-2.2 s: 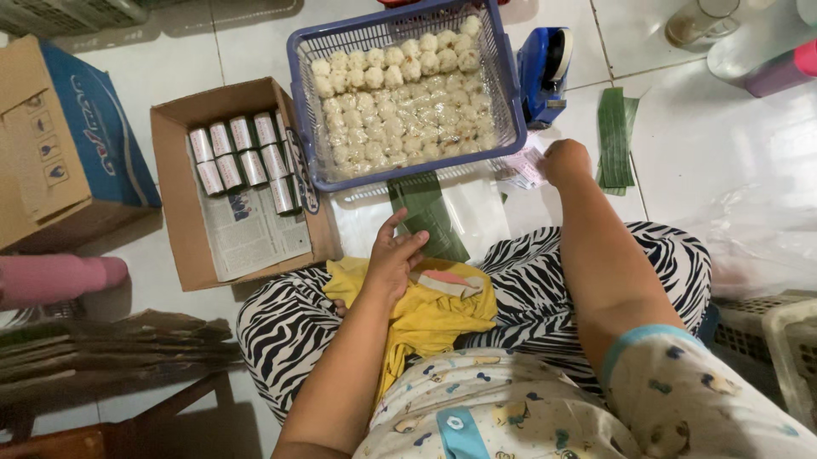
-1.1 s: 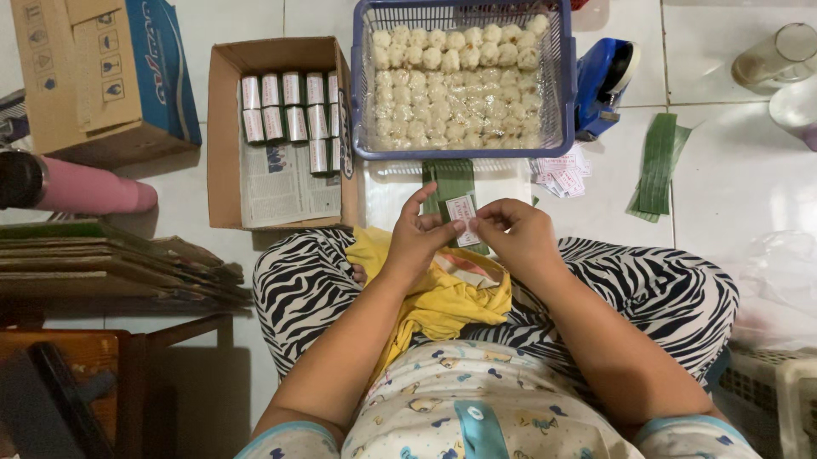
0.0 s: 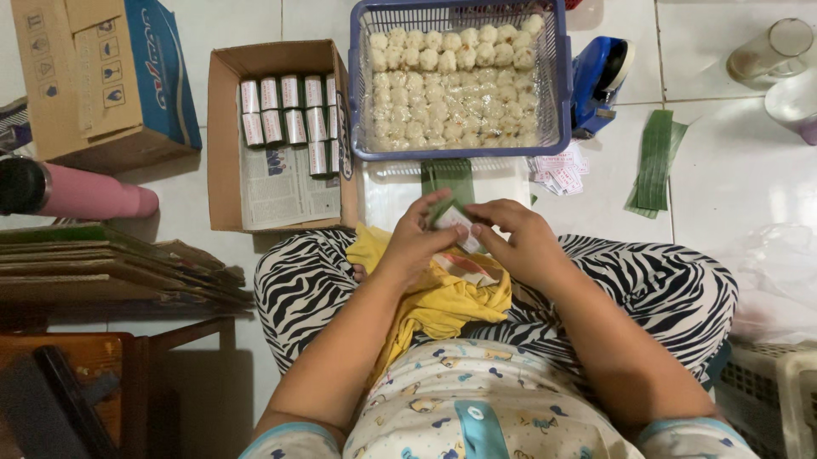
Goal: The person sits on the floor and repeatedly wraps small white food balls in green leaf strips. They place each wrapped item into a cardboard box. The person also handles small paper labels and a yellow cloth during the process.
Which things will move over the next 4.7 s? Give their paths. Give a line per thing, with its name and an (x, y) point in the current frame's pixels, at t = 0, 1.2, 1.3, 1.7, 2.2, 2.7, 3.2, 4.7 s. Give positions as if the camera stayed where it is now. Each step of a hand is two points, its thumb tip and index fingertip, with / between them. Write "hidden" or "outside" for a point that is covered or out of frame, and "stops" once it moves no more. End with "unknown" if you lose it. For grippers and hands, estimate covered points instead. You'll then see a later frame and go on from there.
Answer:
green leaf-wrapped packet: (453, 223) (463, 243) (464, 241) (459, 249) (455, 236) (467, 230) (452, 218) (470, 224)
small printed paper label: (457, 227) (464, 242) (465, 240) (458, 241) hidden hidden hidden hidden
left hand: (456, 231)/(447, 197) (458, 238)/(458, 226) (456, 236)/(456, 225) (455, 230)/(462, 227) (464, 248)/(460, 228) (463, 235)/(459, 211) (450, 223)/(446, 201) (467, 233)/(460, 212)
right hand: (478, 231)/(470, 208) (473, 237)/(471, 221) (480, 242)/(504, 205) (468, 268)/(473, 238) (465, 270)/(477, 222) (613, 105)/(630, 103) (611, 102)/(609, 104) (510, 210)/(517, 189)

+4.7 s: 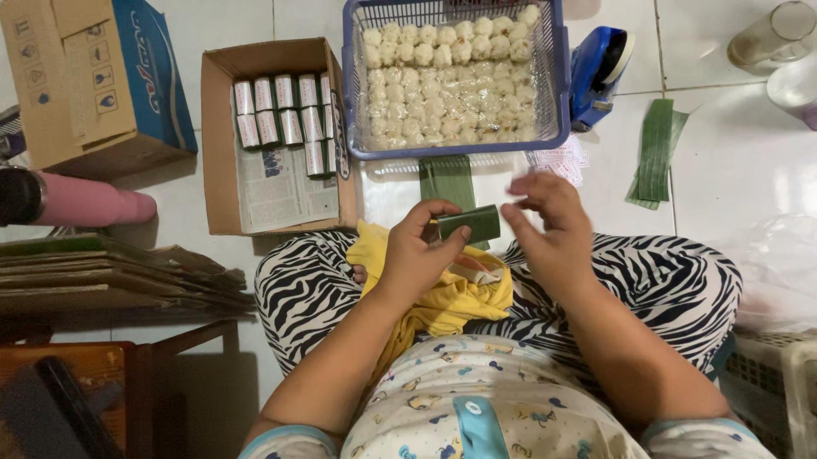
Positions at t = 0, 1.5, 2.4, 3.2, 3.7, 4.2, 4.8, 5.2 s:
green leaf-wrapped packet: (468, 226) (468, 236) (286, 158) stops
small printed paper label: hidden (466, 231) (284, 155) (288, 160) stops
clear plastic wrapping sheet: hidden hidden hidden hidden hidden (494, 201) (471, 192) (486, 184)
left hand: (465, 235)/(458, 214) (456, 258)/(448, 226) (304, 160)/(269, 150) (447, 218)/(442, 190) (476, 220)/(448, 194) (382, 195)/(371, 177) (466, 197)/(435, 167) (449, 190)/(438, 180)
right hand: (507, 211)/(515, 191) (487, 253)/(478, 222) (459, 207)/(469, 191) (502, 198)/(516, 170) (494, 207)/(494, 203) (496, 190)/(532, 182) (495, 181)/(486, 183) (510, 147)/(493, 142)

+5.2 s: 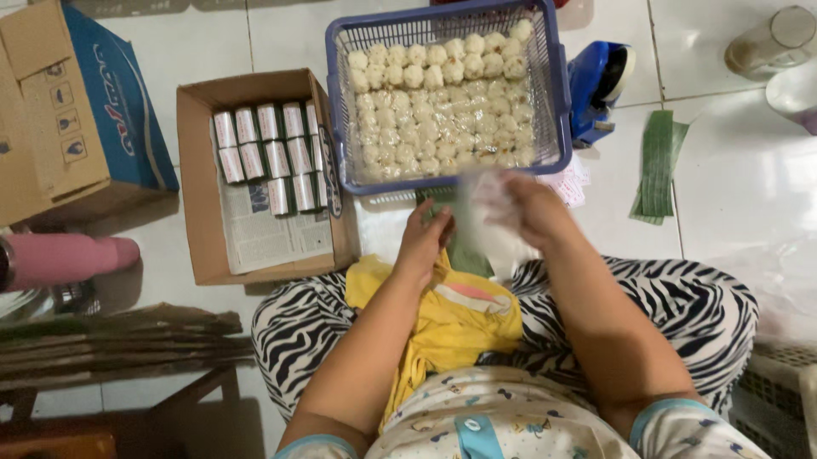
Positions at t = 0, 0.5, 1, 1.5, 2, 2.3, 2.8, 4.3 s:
clear plastic wrapping sheet: (488, 214) (495, 61) (517, 57) (516, 63) (507, 72) (497, 115) (468, 216) (476, 282)
white rice ball: (514, 68) (511, 64) (508, 60) (505, 56) (506, 63) (485, 99) (463, 222) (464, 263)
left hand: (448, 217)/(435, 204) (492, 251)/(483, 232) (498, 259)/(488, 237) (498, 265)/(489, 241) (498, 266)/(489, 242) (495, 247)/(480, 223) (439, 213)/(441, 214) (423, 235)/(457, 223)
right hand: (510, 176)/(492, 169) (509, 75)/(507, 47) (514, 72)/(515, 79) (515, 31)/(515, 47) (501, 76)/(508, 53) (479, 119)/(489, 91) (473, 234)/(451, 167) (499, 350)/(494, 279)

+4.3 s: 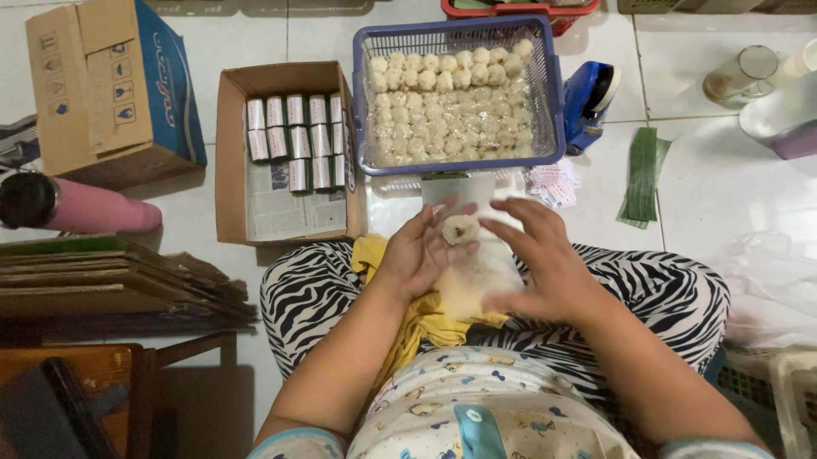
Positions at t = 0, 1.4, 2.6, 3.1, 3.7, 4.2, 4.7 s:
clear plastic wrapping sheet: (470, 252) (486, 221) (459, 241) (488, 204) (502, 197) (485, 203) (475, 206)
white rice ball: (460, 229) (473, 239) (459, 243) (492, 207) (502, 197) (486, 203) (476, 208)
green banana leaf strip: (447, 206) (447, 206) (447, 206) (461, 222) (459, 216) (485, 218) (475, 215)
left hand: (425, 206)/(456, 200) (475, 236)/(476, 218) (448, 232)/(464, 218) (456, 196)/(445, 206) (447, 202)/(438, 207) (462, 198)/(476, 196) (479, 216)/(480, 207)
right hand: (485, 293)/(484, 226) (523, 233)/(525, 218) (490, 258)/(479, 235) (493, 220)/(498, 205) (503, 204)/(506, 192) (493, 213)/(492, 197) (487, 220)/(486, 208)

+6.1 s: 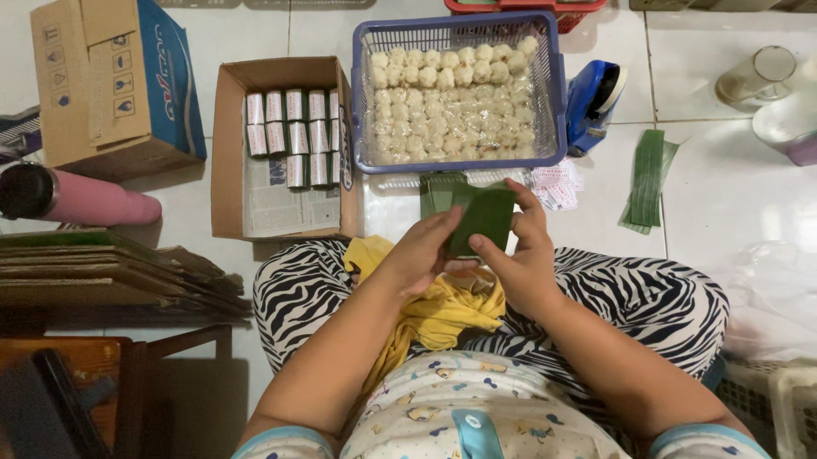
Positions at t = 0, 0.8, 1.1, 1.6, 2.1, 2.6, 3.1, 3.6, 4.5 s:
green banana leaf strip: (480, 221) (474, 241) (474, 240) (459, 227) (457, 238) (454, 228) (453, 223) (459, 228) (476, 213)
left hand: (460, 221)/(478, 225) (467, 236)/(473, 231) (465, 237)/(474, 228) (443, 223)/(450, 214) (440, 227)/(447, 217) (462, 247)/(454, 226) (463, 235)/(457, 224) (466, 250)/(458, 218) (417, 194)/(405, 182)
right hand: (475, 245)/(483, 218) (488, 241)/(484, 229) (489, 237)/(488, 207) (461, 261)/(460, 228) (466, 266)/(463, 232) (475, 238)/(468, 225) (468, 240)/(465, 208) (475, 235)/(466, 225) (489, 214)/(481, 212)

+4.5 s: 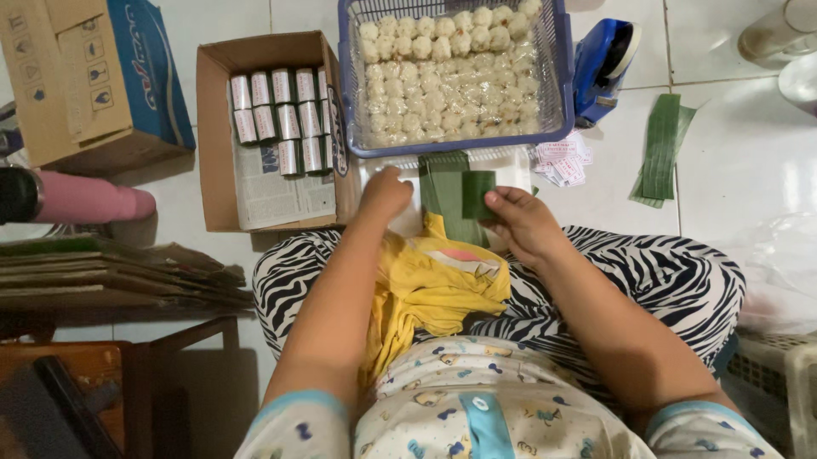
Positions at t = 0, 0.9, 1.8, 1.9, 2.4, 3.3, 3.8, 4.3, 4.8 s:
green banana leaf strip: (477, 195) (474, 202) (471, 206) (471, 205) (467, 206) (439, 208) (442, 207) stops
small printed paper label: hidden hidden hidden hidden hidden (563, 159) (571, 154) (484, 208) (473, 206)
left hand: (415, 176)/(402, 164) (377, 188)/(363, 173) (466, 218)/(453, 199) (466, 219)/(452, 196) (468, 219)/(465, 196) (442, 214)/(438, 197) (444, 217)/(442, 202) (443, 215)/(442, 198) (443, 216)/(441, 193)
right hand: (491, 196)/(483, 193) (488, 201)/(480, 198) (486, 211)/(474, 205) (486, 213)/(471, 205) (484, 216)/(468, 207) (555, 151)/(565, 129) (574, 147)/(583, 144) (489, 207)/(491, 206) (475, 205)/(481, 203)

